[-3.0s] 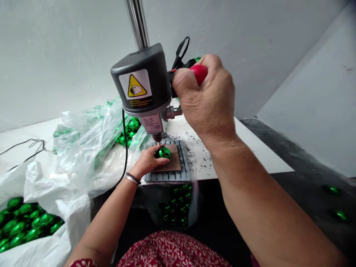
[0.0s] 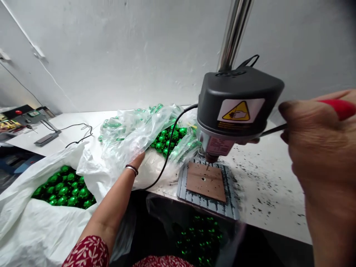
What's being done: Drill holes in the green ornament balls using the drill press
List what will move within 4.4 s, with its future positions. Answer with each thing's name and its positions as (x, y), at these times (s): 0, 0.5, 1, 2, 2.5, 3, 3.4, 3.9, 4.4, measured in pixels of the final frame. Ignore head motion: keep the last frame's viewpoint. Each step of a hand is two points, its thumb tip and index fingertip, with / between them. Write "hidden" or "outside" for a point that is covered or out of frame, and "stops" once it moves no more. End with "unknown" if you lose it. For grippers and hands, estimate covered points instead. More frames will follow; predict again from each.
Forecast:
drill press lever with red knob: hidden hidden (343, 110) (337, 107) (337, 107) (344, 110) (346, 119) (331, 171) (307, 186)
green ornament ball: hidden hidden (152, 148) (193, 172) (200, 173) (204, 175) stops

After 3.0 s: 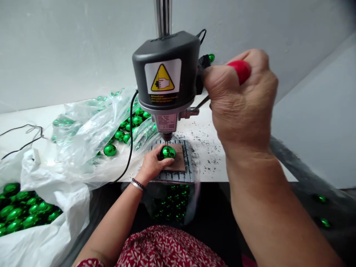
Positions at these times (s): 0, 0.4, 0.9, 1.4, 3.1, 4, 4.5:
drill press lever with red knob: (239, 72) (240, 81) (233, 128) (222, 144) (239, 87) (233, 93) (234, 92)
green ornament ball: (110, 151) (110, 151) (110, 151) (110, 151) (118, 150) (156, 162) (155, 154)
left hand: (172, 160)/(169, 147) (172, 161)/(169, 147) (173, 161)/(170, 148) (173, 161)/(169, 147) (120, 151)/(121, 146) (157, 160)/(158, 155) (160, 156)/(156, 148)
right hand: (210, 67)/(226, 79) (211, 77)/(224, 88) (210, 120)/(214, 127) (203, 135)/(206, 137) (212, 83)/(218, 92) (205, 85)/(219, 95) (207, 84)/(222, 96)

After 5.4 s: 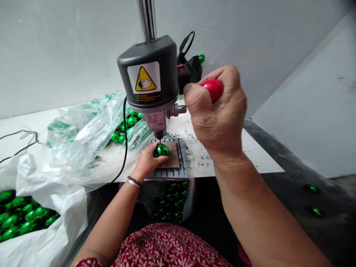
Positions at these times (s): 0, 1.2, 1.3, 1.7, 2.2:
drill press lever with red knob: (211, 90) (213, 120) (213, 122) (208, 134) (209, 127)
right hand: (185, 84)/(202, 91) (191, 110)/(201, 116) (192, 114)/(201, 119) (191, 126)/(198, 129) (191, 117)/(198, 122)

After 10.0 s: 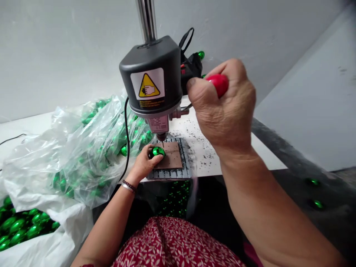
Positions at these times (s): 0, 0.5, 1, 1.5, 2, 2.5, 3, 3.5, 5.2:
drill press lever with red knob: (217, 85) (214, 66) (218, 72) (221, 95) (221, 95) (218, 121) (214, 136) (219, 111) (216, 75)
green ornament ball: (157, 154) (162, 152) (165, 152) (166, 152) (165, 152) (166, 153) (166, 153) (165, 152) hidden
left hand: (161, 156)/(155, 146) (167, 157)/(162, 144) (170, 158)/(166, 143) (170, 158)/(166, 145) (171, 156)/(164, 147) (171, 157)/(164, 147) (171, 156)/(165, 148) (171, 157)/(166, 149) (122, 160)/(120, 148)
right hand: (190, 75)/(208, 88) (186, 61)/(212, 73) (191, 71)/(207, 85) (196, 92)/(208, 102) (195, 91)/(206, 101) (200, 115)/(203, 122) (195, 128)/(199, 132) (198, 103)/(202, 111) (191, 73)/(203, 85)

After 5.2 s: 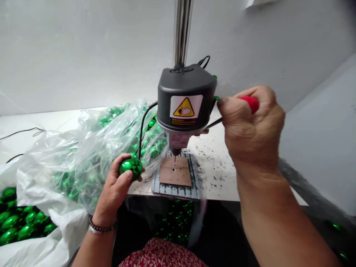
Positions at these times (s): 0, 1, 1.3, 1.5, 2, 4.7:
drill press lever with red knob: (248, 105) (249, 104) (249, 105) (251, 112) (251, 138) hidden
green ornament ball: (131, 168) (170, 166) (173, 167) (174, 167) (175, 167) hidden
green ornament ball: (141, 153) (141, 153) (141, 153) (141, 153) (141, 153) (131, 170)
left hand: (135, 169)/(133, 156) (175, 172)/(171, 160) (177, 175)/(174, 158) (178, 175)/(175, 159) (180, 175)/(177, 164) (131, 169)/(132, 158)
right hand: (223, 99)/(233, 111) (220, 98)/(240, 109) (223, 98)/(238, 109) (223, 106)/(236, 114) (226, 131)/(232, 135) unknown

